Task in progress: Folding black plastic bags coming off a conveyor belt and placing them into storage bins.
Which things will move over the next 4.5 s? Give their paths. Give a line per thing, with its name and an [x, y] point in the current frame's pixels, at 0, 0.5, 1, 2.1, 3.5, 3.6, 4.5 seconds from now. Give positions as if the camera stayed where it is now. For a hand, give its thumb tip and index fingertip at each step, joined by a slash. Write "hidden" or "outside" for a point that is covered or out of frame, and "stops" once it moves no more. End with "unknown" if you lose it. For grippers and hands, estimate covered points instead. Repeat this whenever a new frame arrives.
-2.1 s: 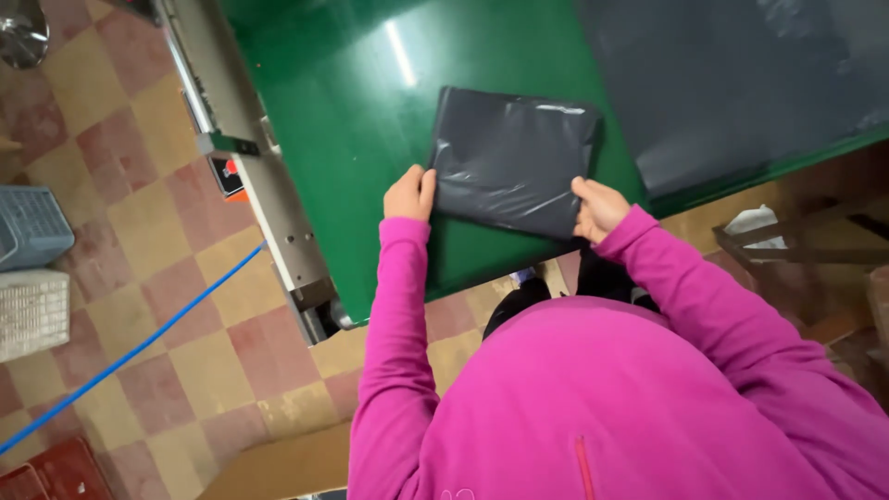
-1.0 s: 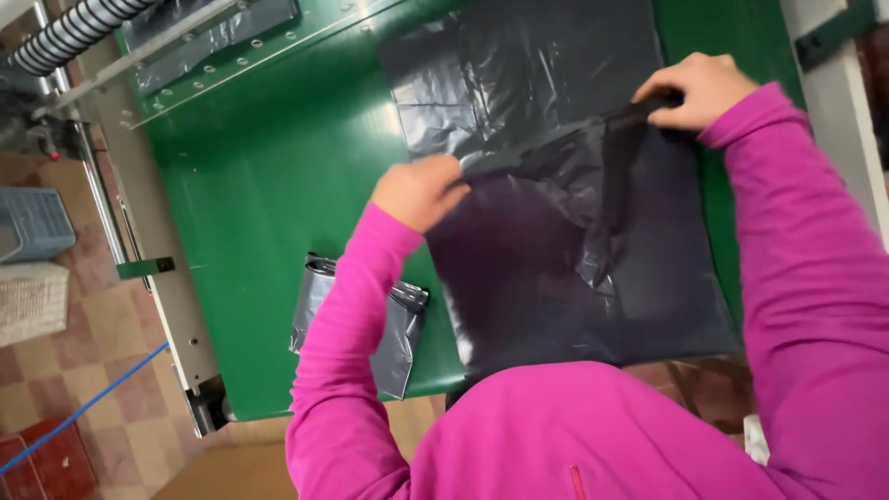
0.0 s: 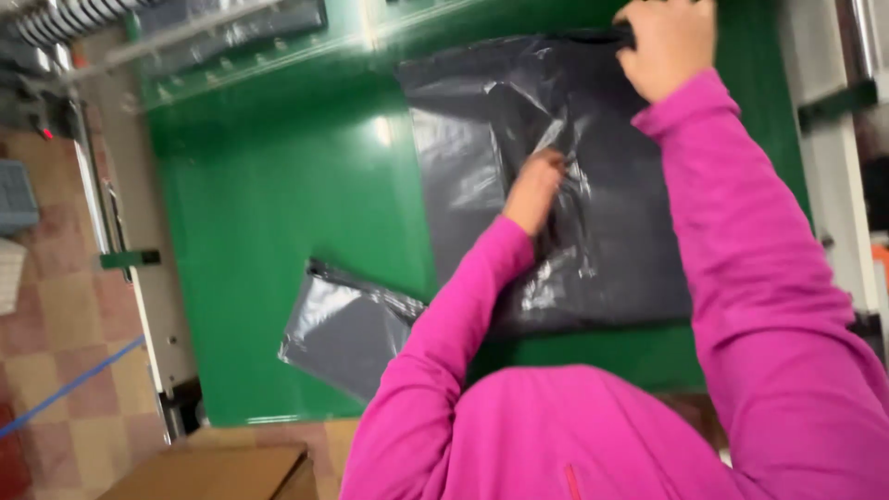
black plastic bag: [350, 331] [350, 331] [350, 331] [350, 331] [415, 351] [427, 368] outside
wide black plastic bag: [556, 187] [571, 271] [581, 269] [686, 282] [417, 353] [426, 398] outside
left hand: [542, 164]/[556, 153] [393, 222]/[435, 216] [513, 380]/[512, 373] [568, 359]/[552, 346] [374, 352]/[351, 331] [376, 399]/[365, 385] outside
right hand: [631, 55]/[632, 36] [662, 368]/[648, 351] [534, 398]/[527, 364] [690, 369]/[679, 340] [437, 401]/[471, 366] [442, 416]/[471, 372] outside

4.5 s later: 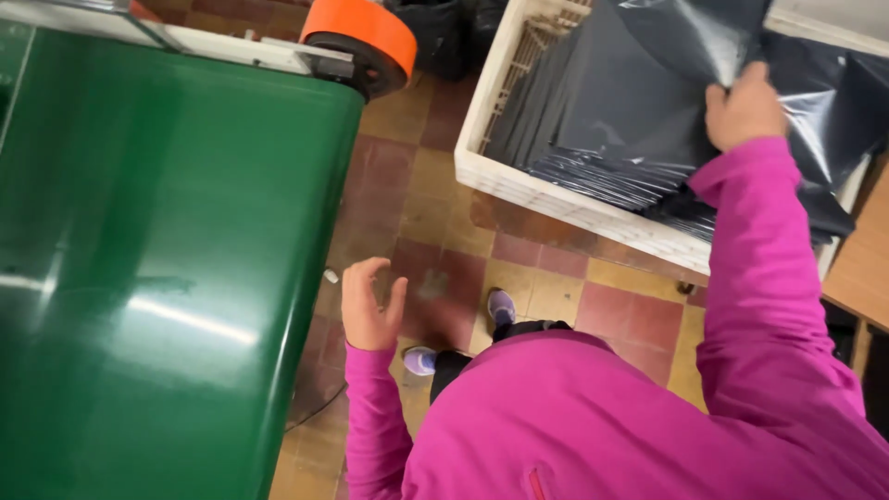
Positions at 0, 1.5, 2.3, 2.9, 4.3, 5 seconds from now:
black plastic bag: hidden outside [183, 425] [67, 368] [173, 384] [193, 366]
wide black plastic bag: hidden [103, 139] [264, 155] [126, 210] stops
left hand: [403, 280]/[385, 261] [350, 409]/[351, 406] [354, 468]/[351, 458] outside outside [126, 417]/[167, 368]
right hand: [722, 92]/[753, 78] [401, 186]/[399, 191] [428, 149]/[423, 154] [140, 312]/[157, 325] [161, 257]/[137, 234] [133, 284]/[123, 283]

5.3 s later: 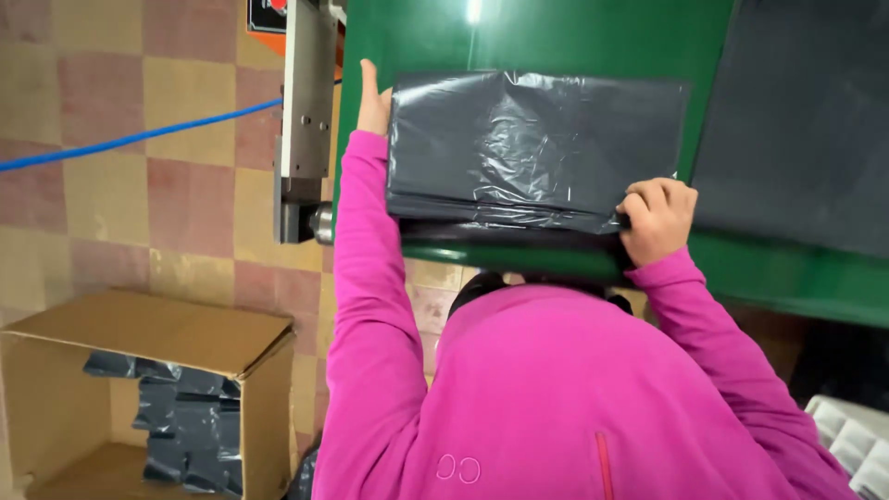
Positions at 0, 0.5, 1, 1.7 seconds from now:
black plastic bag: [535, 153] [544, 179] [567, 191] [413, 184]
wide black plastic bag: [806, 118] [806, 118] [806, 118] [733, 109]
left hand: [362, 59]/[385, 47] [434, 253]/[434, 237] [475, 135]/[481, 171] [548, 215]/[541, 189]
right hand: [627, 205]/[629, 205] [510, 272]/[512, 216] [586, 237]/[570, 229] [798, 222]/[841, 216]

